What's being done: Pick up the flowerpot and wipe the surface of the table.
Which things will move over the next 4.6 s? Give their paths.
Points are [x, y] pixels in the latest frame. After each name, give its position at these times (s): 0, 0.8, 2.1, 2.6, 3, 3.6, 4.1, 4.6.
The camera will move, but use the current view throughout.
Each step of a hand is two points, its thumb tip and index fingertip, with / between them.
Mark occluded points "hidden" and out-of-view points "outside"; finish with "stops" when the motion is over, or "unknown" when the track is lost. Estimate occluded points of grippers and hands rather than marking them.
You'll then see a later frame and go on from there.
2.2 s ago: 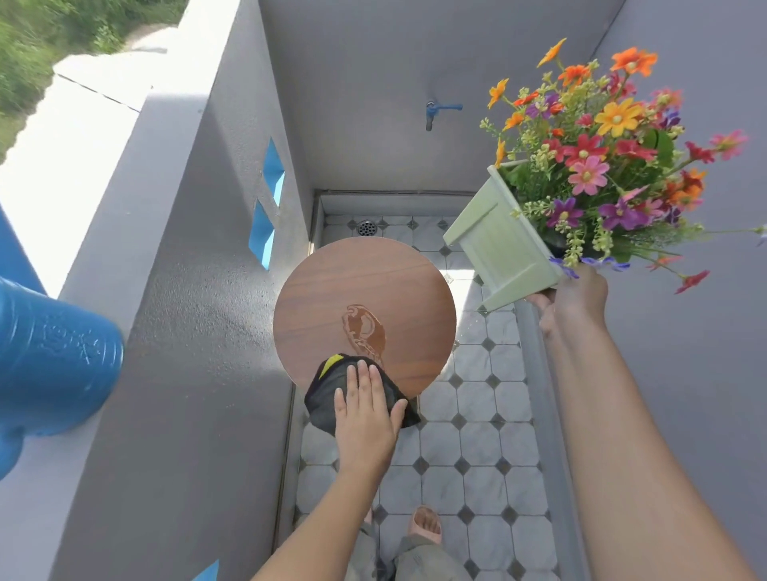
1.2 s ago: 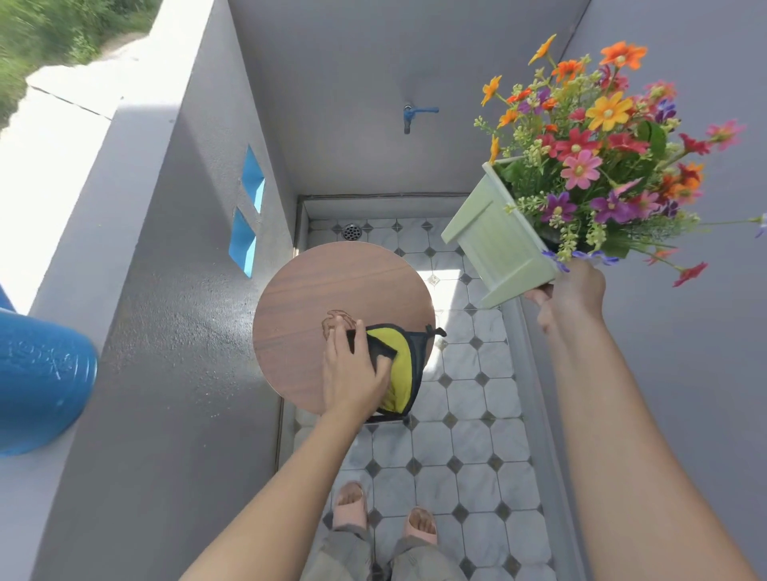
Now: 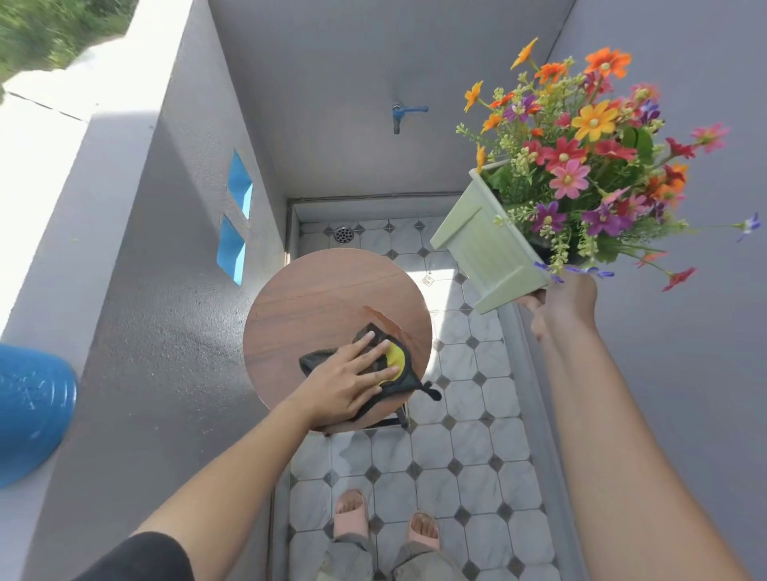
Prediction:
black and yellow cloth: [374, 369] [403, 342] [319, 270] [347, 393] [350, 298] [391, 393] [339, 265] [334, 326]
left hand: [379, 386]/[388, 372] [410, 362]/[422, 348] [329, 258]/[325, 248] [368, 391]/[371, 370] [354, 287]/[352, 277] [410, 388]/[415, 368] [354, 252]/[351, 246] [351, 324]/[351, 310]
right hand: [545, 283]/[534, 264] [560, 286]/[558, 270] [556, 275]/[552, 259] [561, 258]/[555, 242] [562, 266]/[556, 249] [563, 265]/[560, 247] [561, 270]/[556, 249] [560, 261]/[556, 239]

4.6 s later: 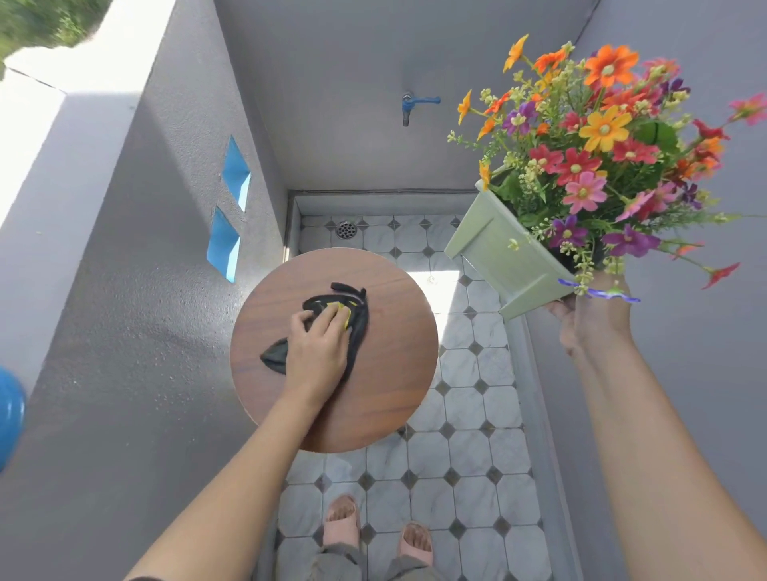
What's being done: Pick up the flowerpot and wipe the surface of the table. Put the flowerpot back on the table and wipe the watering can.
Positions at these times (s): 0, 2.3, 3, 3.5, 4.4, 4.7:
pale green flowerpot with colorful flowers: [554, 211] [324, 353] [301, 352] stops
black and yellow cloth: [326, 332] [260, 382] [215, 461] [51, 550] outside hidden
left hand: [345, 330]/[346, 315] [274, 371]/[272, 356] [219, 473]/[216, 449] outside unknown
right hand: [575, 275]/[571, 250] [410, 327]/[411, 294] [355, 468]/[355, 441] [109, 494]/[104, 489] unknown

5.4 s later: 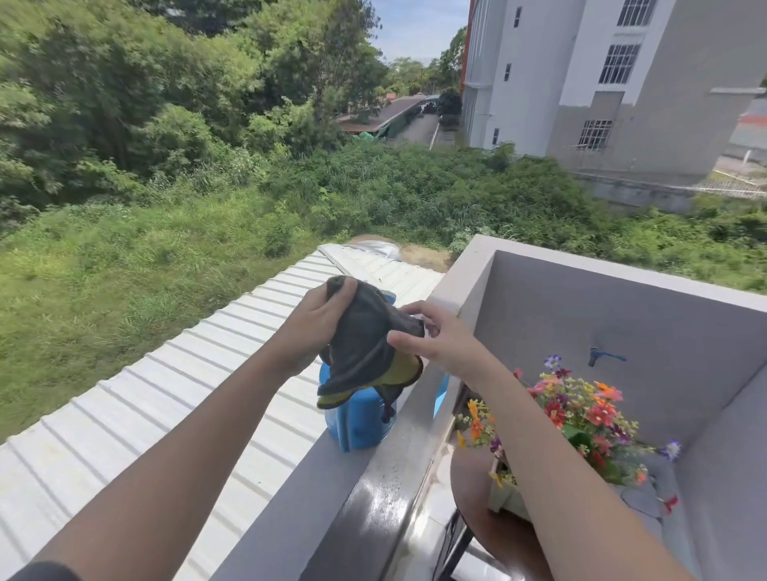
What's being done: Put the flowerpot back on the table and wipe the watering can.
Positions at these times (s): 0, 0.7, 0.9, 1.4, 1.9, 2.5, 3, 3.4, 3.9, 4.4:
black and yellow cloth: [366, 341] [346, 346] [351, 354] [359, 371] [364, 358] [506, 278] outside outside outside outside
blue watering can: [357, 407] [357, 407] [357, 407] [357, 407] [369, 403] [532, 320] outside outside outside outside
left hand: [357, 282]/[372, 301] [350, 279]/[341, 291] [349, 304]/[332, 322] [369, 326]/[353, 341] [368, 340]/[350, 350] [526, 235]/[498, 260] outside outside outside outside
right hand: [381, 330]/[391, 315] [398, 316]/[394, 325] [391, 325]/[392, 340] [386, 345]/[385, 342] [382, 350]/[376, 341] [551, 255]/[555, 246] outside outside outside outside

